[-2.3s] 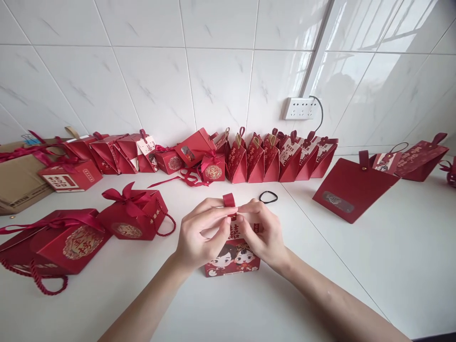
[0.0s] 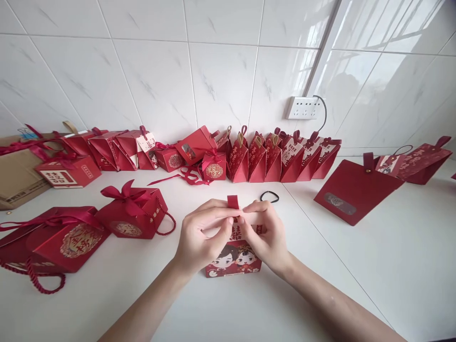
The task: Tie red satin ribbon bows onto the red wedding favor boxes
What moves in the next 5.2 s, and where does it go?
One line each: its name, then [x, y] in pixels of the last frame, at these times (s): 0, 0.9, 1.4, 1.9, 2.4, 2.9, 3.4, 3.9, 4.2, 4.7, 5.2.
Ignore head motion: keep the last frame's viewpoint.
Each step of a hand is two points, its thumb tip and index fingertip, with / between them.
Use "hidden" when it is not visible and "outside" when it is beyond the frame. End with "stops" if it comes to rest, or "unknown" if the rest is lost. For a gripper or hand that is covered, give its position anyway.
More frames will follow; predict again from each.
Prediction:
red favor box with cartoon wedding couple: [234, 251] [233, 250] [241, 246] [247, 241] [248, 241] [251, 242] [252, 242] [250, 244] [250, 245] [249, 244] [244, 241]
left hand: [231, 219]/[247, 215] [234, 219]/[245, 214] [226, 221]/[224, 185] [231, 221]/[237, 203] [231, 221]/[239, 203] [235, 226]/[243, 204] [235, 224]/[242, 203] [225, 217]/[241, 198] [226, 218]/[239, 197] [226, 218]/[239, 199] [224, 208]/[234, 199]
right hand: [241, 218]/[247, 216] [249, 216]/[251, 218] [264, 199]/[264, 204] [266, 199]/[265, 202] [265, 200]/[267, 199] [262, 198]/[265, 204] [264, 198]/[266, 203] [265, 216]/[268, 201] [264, 216]/[266, 201] [264, 217]/[267, 202] [258, 209]/[264, 191]

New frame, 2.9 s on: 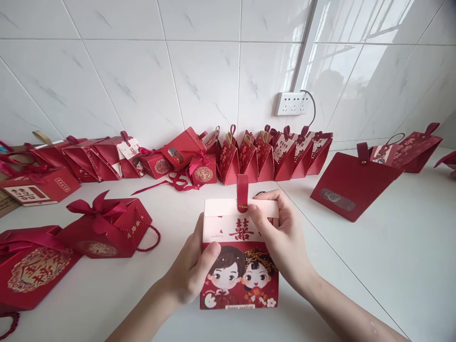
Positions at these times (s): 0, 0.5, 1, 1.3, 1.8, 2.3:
left hand: [220, 238]/[230, 210] [220, 236]/[230, 209] [206, 229]/[227, 203] [208, 230]/[225, 203] [209, 229]/[226, 205] [207, 218]/[221, 205]
right hand: [250, 202]/[255, 209] [252, 202]/[255, 208] [254, 224]/[257, 205] [253, 223]/[256, 205] [254, 224]/[256, 206] [246, 215]/[253, 194]

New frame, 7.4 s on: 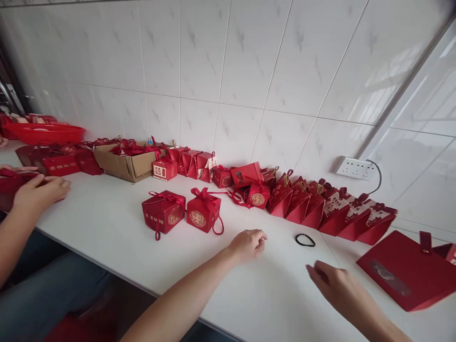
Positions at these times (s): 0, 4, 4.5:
left hand: [261, 242]/[266, 242] [258, 240]/[262, 241] [249, 225]/[256, 220]

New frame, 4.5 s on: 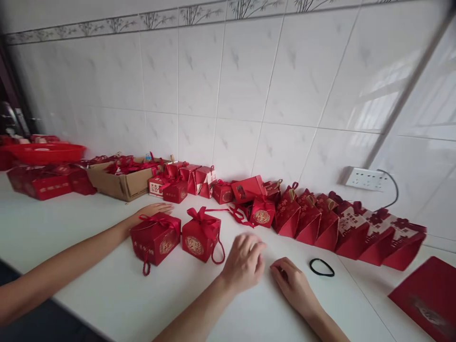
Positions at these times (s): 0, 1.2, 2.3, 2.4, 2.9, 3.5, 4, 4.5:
small red favor box with gold emblem: [201, 238] [282, 277] [281, 278] [281, 277] [275, 280] [272, 270] [283, 270] [279, 270]
red satin ribbon: [200, 219] [280, 253] [276, 253] [277, 255] [276, 258] [272, 246] [280, 249] [281, 249]
left hand: [255, 253]/[262, 247] [265, 244]/[264, 253] [256, 235]/[256, 248] [258, 238]/[259, 249] [260, 242]/[254, 251] [219, 220]/[216, 228] [205, 212]/[204, 220] [261, 243]/[260, 242]
right hand: [273, 263]/[271, 270] [300, 282]/[283, 245] [307, 261]/[293, 262] [319, 251]/[306, 269] [300, 269]/[302, 303] [359, 259]/[366, 278] [398, 271]/[392, 277] [305, 257]/[304, 257]

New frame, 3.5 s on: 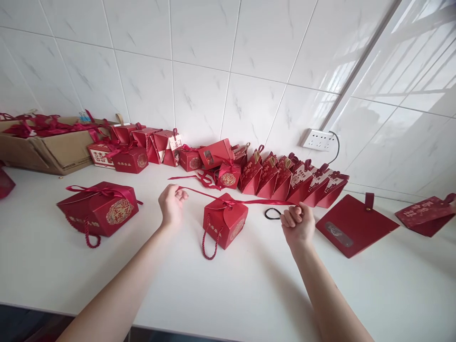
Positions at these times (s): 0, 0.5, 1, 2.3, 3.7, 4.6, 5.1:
small red favor box with gold emblem: [225, 222] [235, 221] stops
red satin ribbon: [228, 202] [235, 204] [237, 205] [236, 208] [237, 208] [235, 211] [233, 212]
left hand: [177, 186]/[174, 194] [160, 179]/[160, 188] [220, 202]/[221, 202] [221, 206]/[213, 213] [222, 207]/[214, 215] [223, 212]/[217, 218] [224, 210]/[217, 219]
right hand: [297, 203]/[300, 216] [321, 207]/[317, 212] [257, 208]/[257, 209] [255, 214]/[258, 224] [251, 217]/[250, 225] unknown

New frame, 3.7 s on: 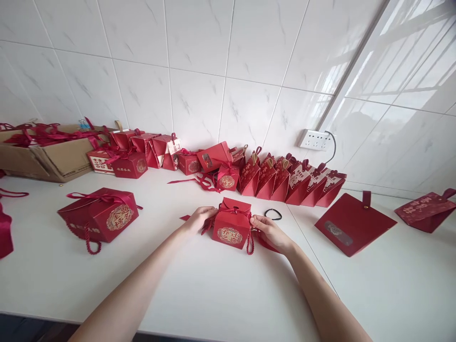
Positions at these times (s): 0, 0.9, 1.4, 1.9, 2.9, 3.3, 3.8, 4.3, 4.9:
red satin ribbon: [235, 210] [236, 213] [234, 214] [235, 212] [235, 208] [233, 206] [234, 205] [234, 202] [243, 168]
left hand: [221, 209]/[213, 218] [223, 214]/[217, 221] [223, 213]/[216, 221] [219, 211]/[211, 221] [212, 207]/[199, 215] [192, 196]/[186, 205] [172, 185]/[176, 189] [206, 169]/[211, 162] [239, 162]/[244, 152]

